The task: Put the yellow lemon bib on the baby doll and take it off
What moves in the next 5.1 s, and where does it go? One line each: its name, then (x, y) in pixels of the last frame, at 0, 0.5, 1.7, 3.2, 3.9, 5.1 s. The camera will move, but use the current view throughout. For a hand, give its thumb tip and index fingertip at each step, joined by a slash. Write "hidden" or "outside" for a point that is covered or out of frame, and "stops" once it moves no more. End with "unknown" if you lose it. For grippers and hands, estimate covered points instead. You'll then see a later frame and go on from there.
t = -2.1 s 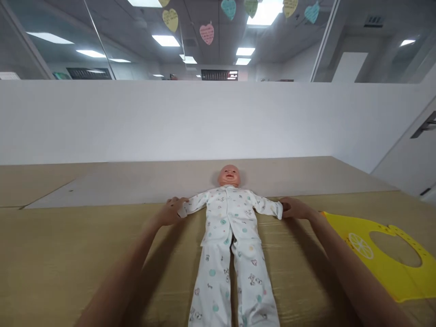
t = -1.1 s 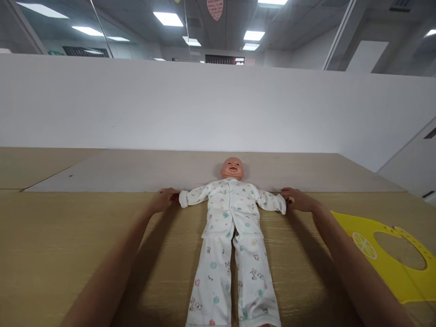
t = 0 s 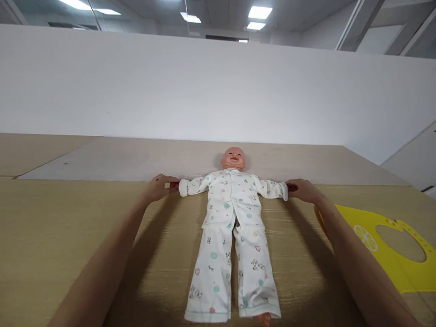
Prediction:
left hand: (179, 188)/(181, 187) (176, 184)/(177, 182) (186, 194)/(186, 195) (192, 191)/(192, 187) (191, 193)/(191, 188) (188, 194)/(191, 189)
right hand: (287, 194)/(282, 191) (286, 198)/(281, 194) (284, 190)/(281, 182) (278, 196)/(276, 191) (279, 193)/(279, 191) (284, 192)/(280, 186)

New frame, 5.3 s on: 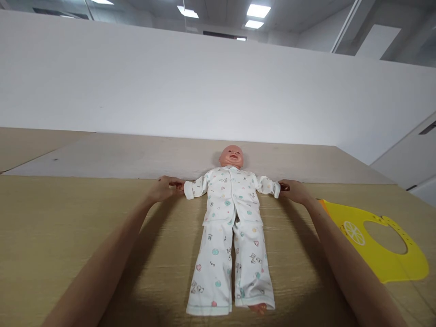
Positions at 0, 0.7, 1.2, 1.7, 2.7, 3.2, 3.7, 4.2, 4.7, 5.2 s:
left hand: (185, 191)/(188, 187) (180, 186)/(180, 182) (180, 187)/(180, 182) (180, 188)/(180, 182) (177, 184)/(176, 184) (179, 188)/(181, 185) (183, 191)/(188, 188) (176, 184)/(178, 182) (179, 189)/(184, 185) (181, 189)/(184, 186)
right hand: (278, 192)/(276, 189) (279, 196)/(273, 192) (281, 196)/(275, 191) (278, 199)/(271, 195) (276, 205)/(270, 202) (276, 200)/(272, 198) (279, 193)/(277, 192) (275, 203)/(268, 200) (279, 194)/(273, 191) (278, 197)/(272, 194)

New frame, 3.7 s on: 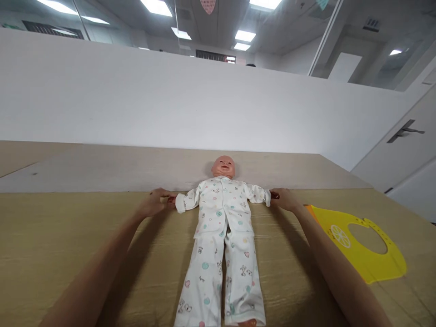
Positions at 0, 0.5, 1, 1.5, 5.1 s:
left hand: (177, 203)/(181, 200) (169, 196)/(170, 193) (172, 200)/(177, 196) (174, 201)/(177, 197) (179, 197)/(177, 187)
right hand: (271, 200)/(269, 200) (267, 211)/(261, 208) (270, 201)/(265, 199) (269, 205)/(264, 202) (379, 232)/(395, 239)

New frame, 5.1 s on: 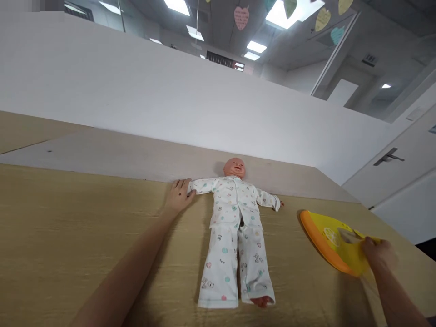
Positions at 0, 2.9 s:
yellow lemon bib: (334, 239) (233, 187)
left hand: (193, 191)/(192, 182) (224, 166)/(224, 168)

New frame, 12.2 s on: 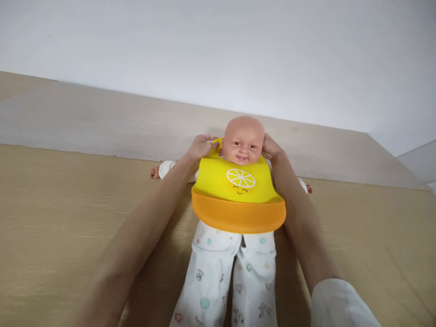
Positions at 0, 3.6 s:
left hand: (224, 146)/(223, 145) outside/(280, 314)

